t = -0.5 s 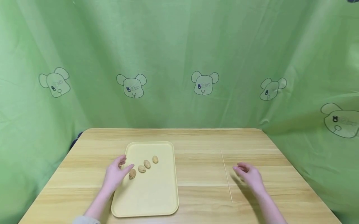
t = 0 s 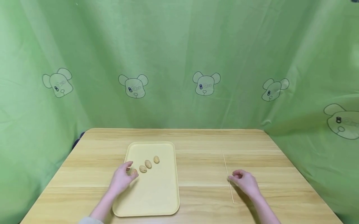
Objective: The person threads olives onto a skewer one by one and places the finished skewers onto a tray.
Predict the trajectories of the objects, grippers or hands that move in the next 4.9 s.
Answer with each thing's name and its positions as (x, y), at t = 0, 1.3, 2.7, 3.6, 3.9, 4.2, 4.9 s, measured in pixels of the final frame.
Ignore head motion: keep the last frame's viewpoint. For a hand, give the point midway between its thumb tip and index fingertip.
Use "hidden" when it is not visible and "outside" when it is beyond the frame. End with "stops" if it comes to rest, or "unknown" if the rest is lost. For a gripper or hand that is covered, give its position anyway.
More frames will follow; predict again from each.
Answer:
thin wooden skewer: (228, 179) (223, 172) (215, 172) (199, 176) (193, 178) stops
yellow-brown olive: (134, 173) (134, 173) (139, 169) (143, 168) (147, 170) (151, 171) (153, 173)
left hand: (144, 166) (144, 171) (150, 168) (154, 167) (158, 168) (160, 170) (164, 171)
right hand: (239, 174) (240, 180) (236, 178) (221, 180) (218, 182) stops

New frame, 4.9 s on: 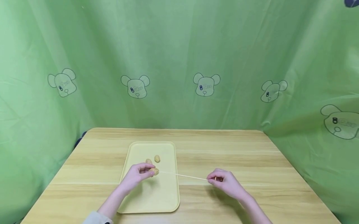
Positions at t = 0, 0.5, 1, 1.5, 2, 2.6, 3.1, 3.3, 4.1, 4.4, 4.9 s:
thin wooden skewer: (191, 177) (190, 176) (190, 174) (193, 173) (192, 173) (191, 173) (191, 172) (191, 171) (187, 171) (185, 171) (183, 171)
yellow-brown olive: (154, 171) (156, 172) (154, 170) (155, 171) (157, 171) (158, 169) (159, 168) (159, 167) (158, 169) (159, 169) (161, 169)

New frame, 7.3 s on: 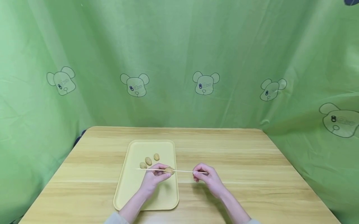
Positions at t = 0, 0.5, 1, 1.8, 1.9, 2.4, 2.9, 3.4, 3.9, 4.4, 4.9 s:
thin wooden skewer: (172, 170) (170, 172) (168, 171) (169, 173) (170, 174) (169, 173) (171, 172) (182, 165) (188, 166) stops
yellow-brown olive: (169, 171) (171, 172) (173, 173) (174, 174) (175, 175) (174, 175) (176, 173) (186, 168) (192, 169) stops
left hand: (179, 171) (181, 172) (183, 172) (184, 174) (184, 174) (184, 174) (185, 171) (172, 166) (154, 161) (152, 161) (153, 165)
right hand: (201, 172) (200, 172) (199, 173) (199, 175) (199, 176) (198, 176) (199, 175) (209, 171) (215, 171) stops

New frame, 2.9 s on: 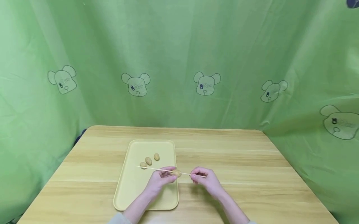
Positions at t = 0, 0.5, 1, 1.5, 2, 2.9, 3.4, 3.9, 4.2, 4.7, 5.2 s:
thin wooden skewer: (172, 172) (182, 166) (188, 166) (191, 166) (191, 166) (191, 167) (192, 167) (193, 168) (193, 169) stops
yellow-brown olive: (176, 173) (187, 169) (193, 170) (195, 169) (195, 169) (195, 170) (196, 170) (197, 171) stops
yellow-brown olive: (144, 166) (144, 166) (144, 166) (144, 166) (144, 166) (145, 165) (146, 160) (150, 162) (151, 161) stops
left hand: (185, 171) (173, 167) (155, 160) (152, 161) (153, 165) (154, 164) (154, 159) (159, 160) (160, 159) stops
right hand: (199, 175) (210, 171) (216, 172) (218, 172) (218, 172) (218, 173) (219, 173) (220, 173) stops

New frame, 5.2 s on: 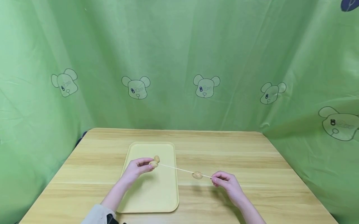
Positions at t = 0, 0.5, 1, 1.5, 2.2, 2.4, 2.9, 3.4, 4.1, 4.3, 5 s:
thin wooden skewer: (193, 173) (193, 174) (191, 174) (189, 173) (186, 173) (186, 173) (183, 173) (182, 173) (179, 173) (179, 173) (177, 176)
yellow-brown olive: (197, 175) (197, 177) (195, 177) (193, 175) (191, 175) (190, 176) (188, 175) (186, 175) (184, 175) (184, 175) (181, 178)
yellow-brown olive: (154, 164) (156, 165) (158, 167) (160, 167) (162, 169) (163, 169) (163, 170) (165, 171) (168, 171) (169, 172) (171, 175)
left hand: (162, 163) (164, 164) (167, 166) (168, 166) (170, 168) (171, 169) (171, 170) (173, 170) (176, 171) (177, 172) (179, 175)
right hand: (220, 178) (220, 179) (218, 178) (216, 177) (213, 177) (213, 177) (210, 177) (208, 176) (206, 176) (206, 177) (204, 179)

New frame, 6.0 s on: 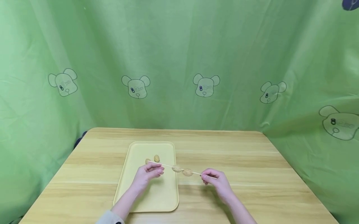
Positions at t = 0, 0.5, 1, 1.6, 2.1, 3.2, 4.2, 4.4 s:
thin wooden skewer: (183, 170) (192, 168) (196, 168) (196, 169) (196, 169) (194, 171) (195, 175) (195, 176)
yellow-brown olive: (187, 172) (196, 171) (200, 171) (200, 172) (199, 172) (198, 174) (199, 178) (200, 178)
yellow-brown olive: (177, 169) (186, 167) (190, 167) (190, 168) (190, 168) (189, 170) (189, 175) (189, 175)
yellow-brown olive: (148, 161) (148, 161) (148, 161) (149, 162) (150, 163) (154, 165) (157, 166) (158, 166)
left hand: (170, 167) (157, 155) (157, 158) (160, 160) (160, 161) (165, 162) (166, 164) (167, 164)
right hand: (210, 175) (218, 174) (222, 175) (221, 176) (222, 176) (221, 178) (221, 181) (222, 181)

